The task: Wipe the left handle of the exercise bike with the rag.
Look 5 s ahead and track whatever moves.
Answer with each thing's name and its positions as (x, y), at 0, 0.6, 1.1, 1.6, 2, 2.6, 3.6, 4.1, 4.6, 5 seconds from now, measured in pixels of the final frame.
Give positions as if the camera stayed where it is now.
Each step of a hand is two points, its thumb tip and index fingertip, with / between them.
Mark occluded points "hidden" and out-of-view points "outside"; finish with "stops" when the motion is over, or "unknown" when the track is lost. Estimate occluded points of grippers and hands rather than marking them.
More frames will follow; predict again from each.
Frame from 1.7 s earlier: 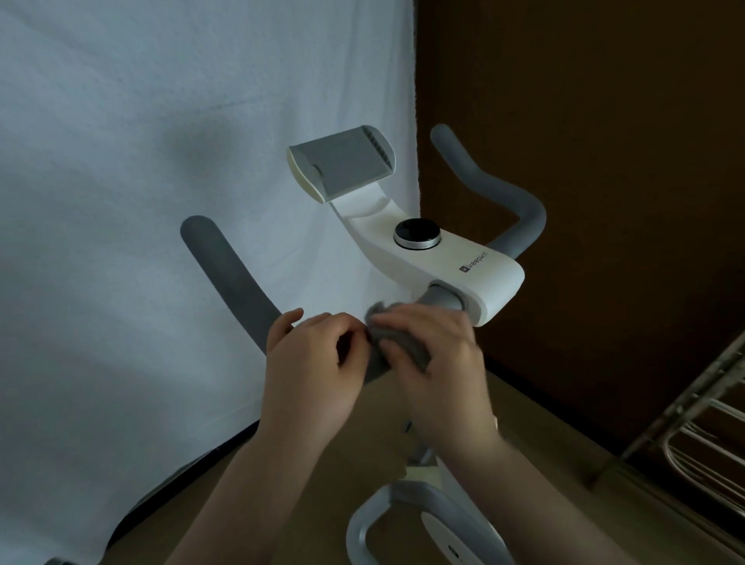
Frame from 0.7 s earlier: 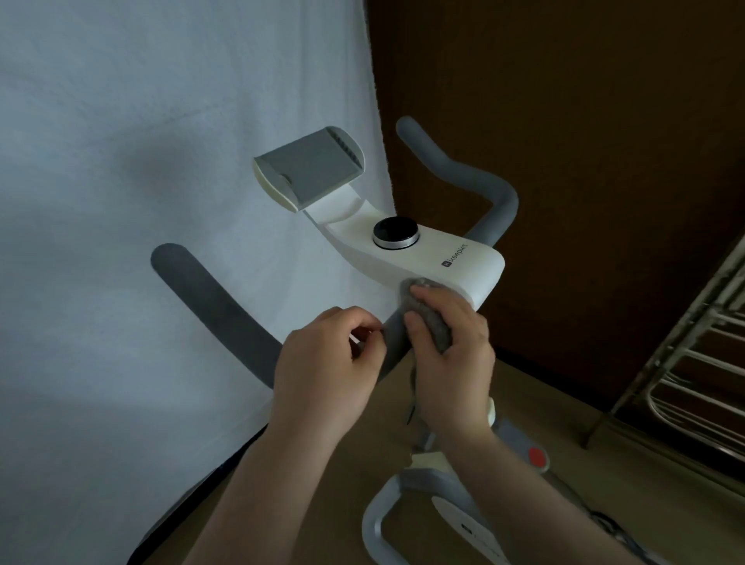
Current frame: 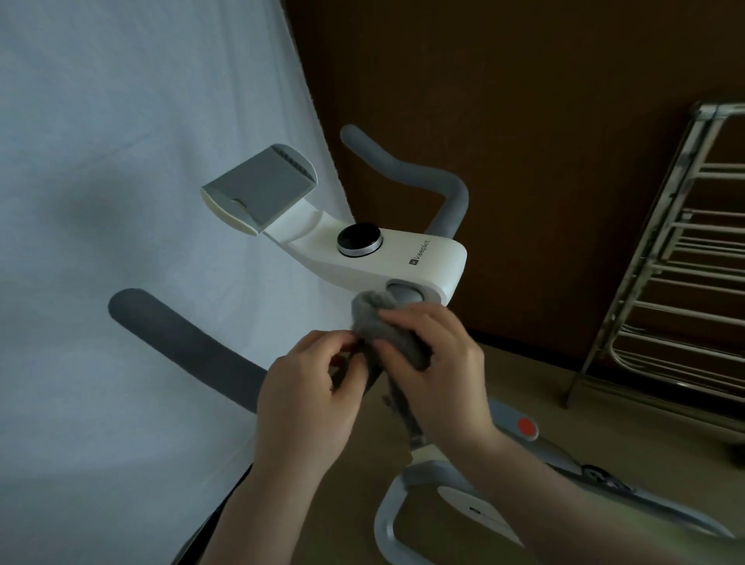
gray rag: (388, 330) (409, 305) (410, 313) (409, 300) (398, 315) (390, 323) (343, 370) (340, 373) (313, 396) (314, 408)
left hand: (365, 352)/(368, 338) (366, 349)/(369, 338) (367, 346)/(370, 337) (367, 352)/(363, 345) (368, 349)/(361, 357) (351, 387)/(336, 383) (289, 420)/(291, 385) (283, 421)/(285, 382) (277, 427)/(281, 377) (282, 414)/(281, 378)
right hand: (388, 335)/(386, 305) (398, 319)/(399, 287) (403, 315)/(402, 289) (403, 314)/(404, 290) (395, 328)/(393, 304) (385, 341)/(378, 313) (339, 386)/(330, 352) (336, 389)/(326, 354) (301, 410)/(304, 376) (309, 426)/(302, 391)

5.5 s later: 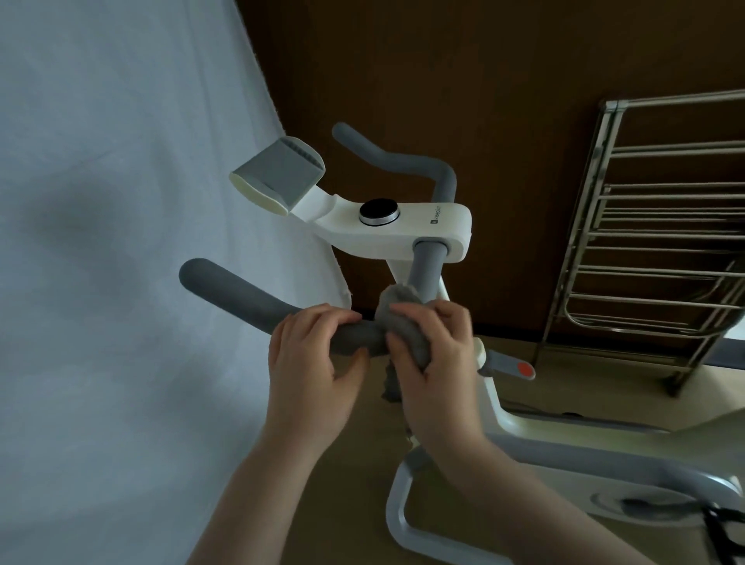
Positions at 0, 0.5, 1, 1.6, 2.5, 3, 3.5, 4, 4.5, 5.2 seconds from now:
gray rag: (403, 326) (447, 300) (439, 249) (432, 251) (440, 266) (454, 263) (440, 293) (414, 308) (359, 343) (367, 315)
left hand: (366, 349)/(359, 318) (386, 328)/(392, 315) (409, 298)/(411, 296) (408, 288)/(414, 292) (406, 290)/(412, 294) (406, 295)/(410, 292) (405, 297)/(410, 295) (394, 320)/(391, 315) (340, 350)/(338, 320) (325, 346)/(322, 315)
right hand: (394, 332)/(393, 305) (428, 290)/(426, 275) (428, 252)/(421, 237) (426, 259)/(417, 244) (436, 272)/(426, 251) (444, 257)/(448, 235) (433, 295)/(424, 279) (407, 321)/(388, 301) (350, 361)/(338, 334) (356, 318)/(352, 293)

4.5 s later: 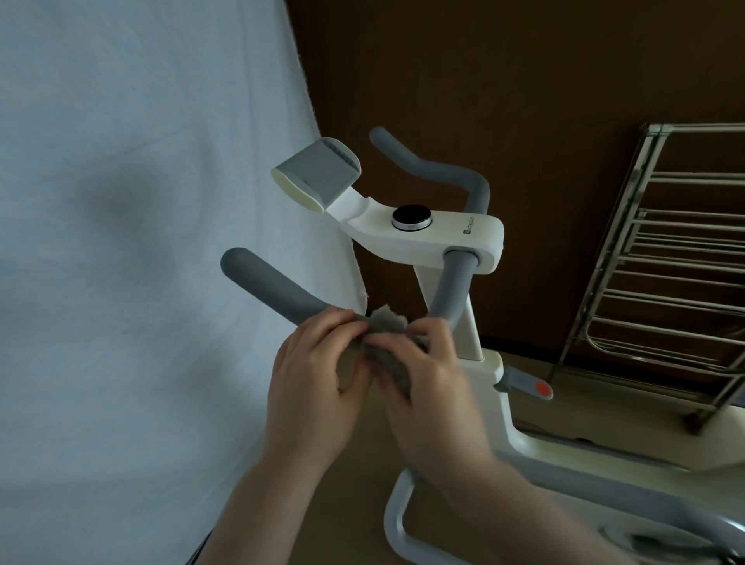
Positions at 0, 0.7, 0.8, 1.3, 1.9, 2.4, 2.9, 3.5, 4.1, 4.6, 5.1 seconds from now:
gray rag: (389, 344) (399, 317) (392, 318) (399, 316) (398, 313) (385, 306) (338, 302) (356, 306) (379, 303) (345, 307) (309, 291)
left hand: (371, 349)/(369, 320) (354, 343)/(354, 314) (355, 340)/(353, 313) (351, 322)/(340, 309) (365, 327)/(344, 303) (342, 311)/(324, 295) (314, 309)/(273, 275) (323, 303)/(310, 286) (328, 322)/(311, 289) (332, 313)/(309, 288) (286, 291)/(253, 260)
right hand: (378, 361)/(369, 334) (387, 319)/(385, 295) (380, 326)/(377, 303) (375, 315)/(360, 310) (376, 311)/(358, 308) (361, 311)/(352, 311) (324, 301)/(313, 300) (338, 301)/(323, 301) (357, 302)/(347, 290) (330, 304)/(318, 301) (294, 289)/(290, 287)

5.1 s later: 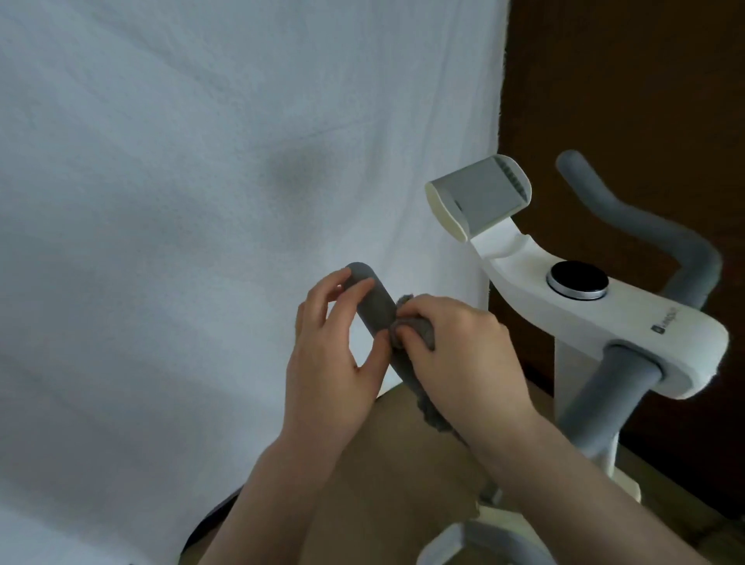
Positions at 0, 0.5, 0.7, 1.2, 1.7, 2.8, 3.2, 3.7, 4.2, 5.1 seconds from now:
gray rag: (414, 335) (418, 329) (411, 318) (378, 289) (382, 291) (383, 269) (353, 263) (352, 268) (346, 271) (371, 281)
left hand: (390, 328)/(371, 283) (371, 328)/(360, 276) (359, 319)/(352, 269) (356, 321)/(352, 267) (349, 330)/(343, 272) (350, 324)/(347, 276) (349, 320)/(349, 282) (346, 315)/(346, 291) (346, 318)/(344, 294) (358, 320)/(350, 278)
right hand: (400, 328)/(398, 322) (400, 313)/(397, 304) (395, 305)/(390, 299) (371, 278)/(369, 278) (363, 277)/(359, 271) (333, 260)/(323, 265) (331, 263)/(321, 268) (336, 272)/(323, 276) (332, 283)/(317, 286) (352, 267)/(348, 248)

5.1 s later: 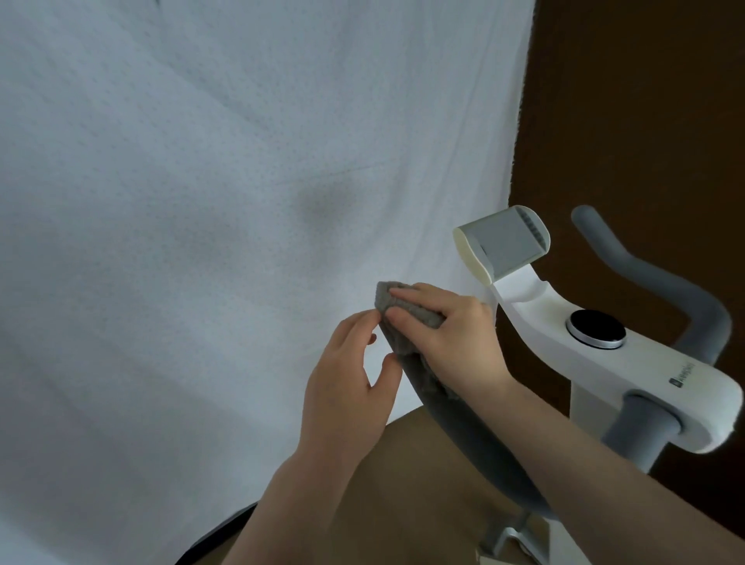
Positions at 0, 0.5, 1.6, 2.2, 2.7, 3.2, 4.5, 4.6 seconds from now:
gray rag: (409, 317) (414, 327) (399, 350) (423, 389) (444, 408) (442, 397) (451, 407) (455, 410)
left hand: (393, 353)/(388, 312) (393, 364)/(386, 315) (375, 361)/(383, 314) (382, 377)/(399, 344) (399, 393)/(410, 355) (409, 403)/(415, 369) (427, 397)/(433, 366) (426, 397)/(432, 367)
right hand: (393, 303)/(389, 285) (402, 322)/(395, 302) (376, 340)/(397, 331) (394, 377)/(412, 374) (426, 407)/(440, 394) (424, 390)/(439, 383) (426, 403)/(448, 386) (431, 409)/(450, 392)

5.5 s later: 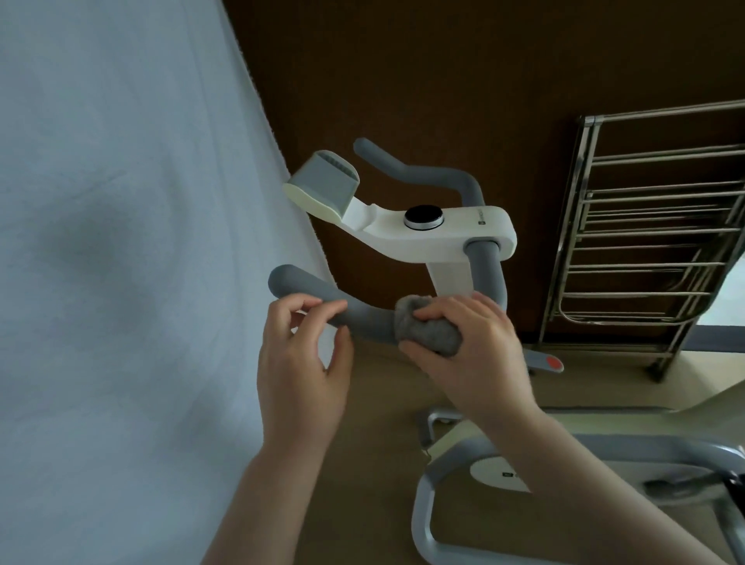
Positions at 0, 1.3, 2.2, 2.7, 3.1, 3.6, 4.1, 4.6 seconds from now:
gray rag: (426, 327) (461, 325) (488, 309) (487, 301) (500, 294) (501, 289) (497, 293) (499, 268)
left hand: (351, 329)/(340, 304) (425, 311)/(408, 307) (438, 327)/(426, 310) (462, 316)/(453, 312) (472, 307)/(469, 310) (470, 311)/(460, 308) (471, 306)/(463, 306) (472, 306)/(469, 314)
right hand: (403, 337)/(414, 315) (449, 339)/(448, 317) (467, 319)/(467, 303) (470, 302)/(470, 293) (495, 299)/(485, 277) (500, 297)/(480, 280) (495, 284)/(475, 284) (497, 272)/(480, 266)

